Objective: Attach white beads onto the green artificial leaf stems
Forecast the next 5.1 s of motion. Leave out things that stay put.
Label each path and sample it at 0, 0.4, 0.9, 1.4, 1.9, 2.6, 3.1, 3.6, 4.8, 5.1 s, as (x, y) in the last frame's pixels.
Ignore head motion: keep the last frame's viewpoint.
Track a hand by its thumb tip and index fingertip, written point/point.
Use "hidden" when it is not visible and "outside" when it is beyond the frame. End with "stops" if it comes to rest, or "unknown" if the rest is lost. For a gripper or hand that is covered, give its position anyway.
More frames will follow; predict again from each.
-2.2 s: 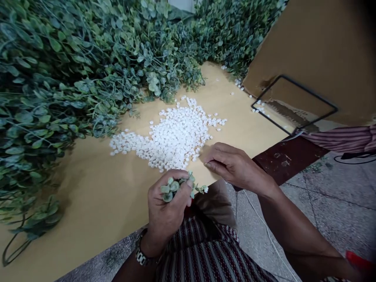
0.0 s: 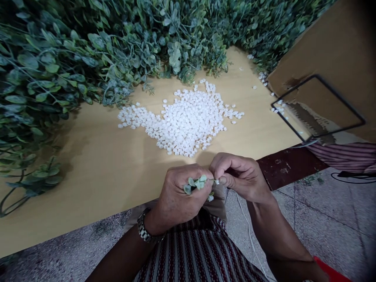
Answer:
green artificial leaf sprig: (200, 185) (201, 185) (202, 177) (200, 177) (199, 177) (199, 173) (206, 182) (213, 190) stops
small white bead: (217, 182) (215, 181) (217, 170) (214, 168) (211, 167) (211, 164) (221, 178) (228, 188) (225, 190) (223, 190)
small white bead: hidden hidden hidden (210, 141) (219, 150) (219, 148) (223, 168) (230, 178) (224, 180) (221, 180)
left hand: (211, 180)/(217, 192) (211, 180)/(213, 193) (200, 168)/(199, 176) (199, 166)/(204, 172) (201, 162)/(202, 170) (201, 163)/(201, 168) (210, 171)/(213, 176) (217, 178)/(221, 194) (213, 180)/(214, 201) (211, 180)/(211, 202)
right hand: (218, 181)/(218, 182) (215, 180)/(216, 181) (227, 150)/(221, 154) (217, 144)/(214, 149) (218, 154)/(214, 147) (221, 148)/(217, 146) (225, 172)/(225, 169) (230, 177)/(233, 177) (226, 178)/(226, 181) (223, 179)/(223, 181)

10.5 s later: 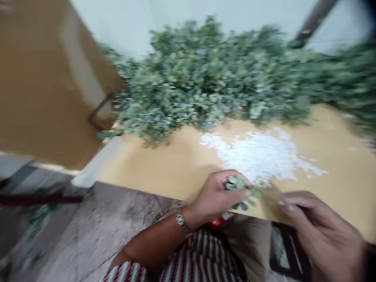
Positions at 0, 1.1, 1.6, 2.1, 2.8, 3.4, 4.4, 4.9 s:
green artificial leaf sprig: (241, 192) (260, 202) (259, 201) (260, 200) (259, 200) (257, 200) (257, 203) (257, 205)
small white bead: hidden (286, 211) (281, 207) (281, 207) (282, 205) (281, 206) (278, 207) (274, 206)
left hand: (265, 196)/(252, 191) (273, 207)/(279, 214) (269, 205)/(272, 213) (270, 205)/(273, 212) (272, 204)/(275, 210) (269, 204)/(271, 207) (272, 207)/(284, 211) (269, 206)/(275, 210)

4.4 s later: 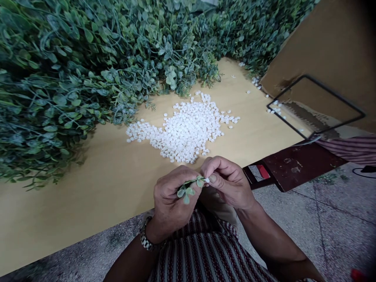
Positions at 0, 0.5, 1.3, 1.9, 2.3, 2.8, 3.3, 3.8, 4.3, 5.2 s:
green artificial leaf sprig: (189, 190) (191, 190) (193, 188) (190, 180) (191, 180) stops
small white bead: (207, 180) (206, 180) (204, 179) (204, 175) (204, 173) (205, 170) hidden hidden hidden hidden
small white bead: hidden hidden hidden hidden (217, 150) (216, 166) (215, 169) (209, 170) (208, 170) (204, 172)
left hand: (203, 184)/(209, 184) (202, 183)/(205, 185) (201, 182)/(205, 186) (195, 176)/(199, 177) (194, 177)/(199, 176) (202, 189)/(204, 176) (204, 179)/(209, 178) (204, 176)/(208, 180) (202, 177)/(204, 185) (198, 176)/(200, 185)
right hand: (208, 177)/(208, 179) (207, 177)/(206, 181) (205, 177)/(205, 181) (213, 153)/(207, 151) (219, 151)/(217, 152) (217, 169)/(213, 166) (215, 171)/(214, 170) (209, 172)/(212, 171) (209, 172)/(211, 171) (204, 175)/(203, 174)

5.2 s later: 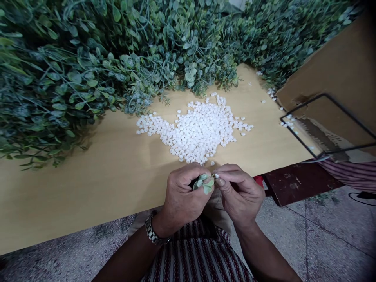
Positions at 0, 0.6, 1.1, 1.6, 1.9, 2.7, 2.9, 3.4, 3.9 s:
green artificial leaf sprig: (204, 183) (202, 183) (210, 183) (212, 185) (213, 185) (214, 185) (214, 186) (212, 187) (217, 188)
small white bead: hidden hidden (222, 189) (225, 197) (224, 201) (223, 199) (223, 198) (221, 198) (228, 198)
small white bead: hidden hidden hidden (227, 165) (223, 168) (223, 169) (222, 169) (220, 170) (225, 175)
left hand: (211, 179)/(213, 188) (210, 178)/(212, 184) (204, 172)/(204, 174) (213, 175)/(218, 177) (212, 178)/(219, 182) (210, 177)/(218, 186) (211, 177)/(218, 185) (213, 177)/(222, 185) (217, 179)/(226, 187)
right hand: (216, 179)/(218, 178) (214, 182)/(215, 177) (217, 164)/(211, 163) (228, 167)/(231, 170) (223, 170)/(227, 171) (225, 171)/(226, 172) (224, 172)/(226, 174) (222, 172)/(222, 174) (226, 175)/(225, 177)

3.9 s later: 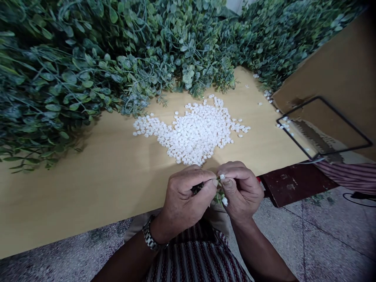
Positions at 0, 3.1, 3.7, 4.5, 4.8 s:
green artificial leaf sprig: hidden (104, 175) (113, 179) (93, 200) (175, 217)
small green leaf sprig: hidden (102, 174) (117, 182) (101, 182) (95, 182)
left hand: (215, 182)/(223, 190) (99, 200)/(100, 193) (93, 175)/(105, 176) (60, 210)/(59, 212) (155, 227)/(160, 230)
right hand: (223, 177)/(222, 179) (207, 172)/(203, 166) (208, 167)/(204, 166) (132, 201)/(92, 183) (186, 213)/(179, 213)

